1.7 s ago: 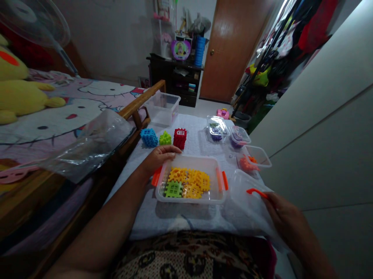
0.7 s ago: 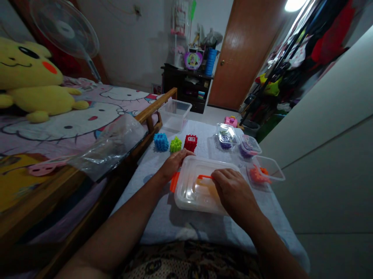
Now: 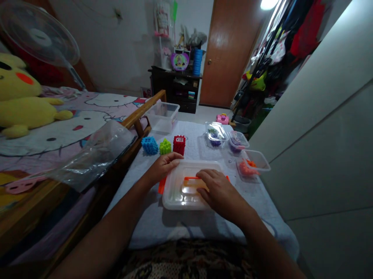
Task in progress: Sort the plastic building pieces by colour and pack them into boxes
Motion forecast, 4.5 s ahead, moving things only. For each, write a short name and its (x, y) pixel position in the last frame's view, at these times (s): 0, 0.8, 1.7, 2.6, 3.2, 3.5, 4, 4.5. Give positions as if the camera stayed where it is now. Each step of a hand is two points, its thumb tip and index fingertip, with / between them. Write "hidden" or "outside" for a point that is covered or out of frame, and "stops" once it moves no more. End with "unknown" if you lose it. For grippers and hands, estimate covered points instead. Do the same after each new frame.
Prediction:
clear lid with orange handle: (193, 184) (199, 184) (198, 185) (209, 148) (197, 107) (192, 113) (191, 121) (191, 121)
clear box with orange latches and yellow and green pieces: (193, 192) (198, 193) (198, 192) (208, 158) (196, 118) (191, 122) (191, 131) (191, 131)
left hand: (182, 162)/(183, 160) (172, 181)/(169, 169) (179, 185)/(175, 165) (176, 152)/(176, 139) (177, 112)/(176, 105) (176, 117)/(175, 111) (178, 125)/(178, 123) (177, 126)/(177, 124)
right hand: (199, 187)/(194, 179) (226, 189)/(228, 174) (220, 191)/(222, 171) (243, 154)/(240, 147) (218, 115)/(219, 113) (207, 119)/(207, 118) (206, 128)/(205, 129) (208, 127)/(208, 125)

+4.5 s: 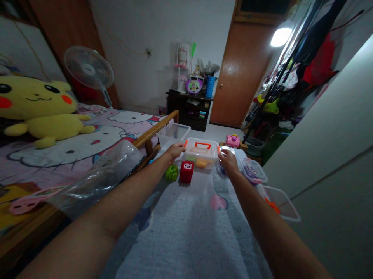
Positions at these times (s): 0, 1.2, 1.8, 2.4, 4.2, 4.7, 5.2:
large clear open box with label: (174, 135) (172, 135) (178, 118) (234, 251) (219, 216) stops
left hand: (186, 150)/(187, 147) (176, 142)/(176, 140) (187, 144)/(194, 132) (193, 200)/(182, 176) (177, 197)/(178, 188) (185, 178)/(193, 159) (187, 180)/(193, 167)
right hand: (219, 154)/(219, 151) (181, 143)/(179, 142) (200, 137)/(197, 136) (273, 241)/(265, 238) (246, 205)/(233, 195) (242, 206)/(233, 198) unknown

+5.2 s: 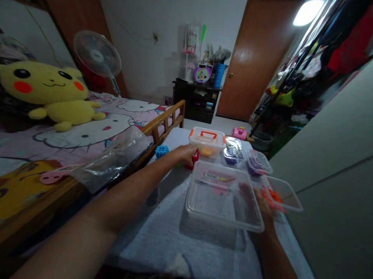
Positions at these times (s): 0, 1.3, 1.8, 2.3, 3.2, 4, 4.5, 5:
red building pieces with white window: (195, 156) (230, 182) (234, 201) (233, 199) (228, 196) (223, 196) stops
left hand: (192, 166)/(197, 155) (225, 195)/(231, 181) (227, 211)/(231, 196) (229, 212)/(233, 191) (216, 213)/(211, 214) (201, 225)/(198, 224) (192, 160)/(196, 155) (195, 168)/(196, 160)

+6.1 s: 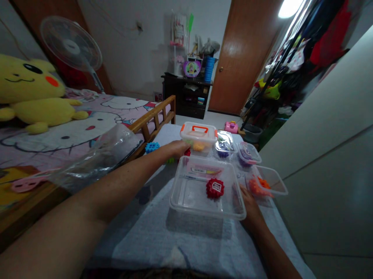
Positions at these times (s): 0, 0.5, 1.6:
red building pieces: (186, 151) (191, 140) (208, 201)
left hand: (187, 160)/(187, 155) (188, 151)/(193, 140) (198, 205)/(207, 204)

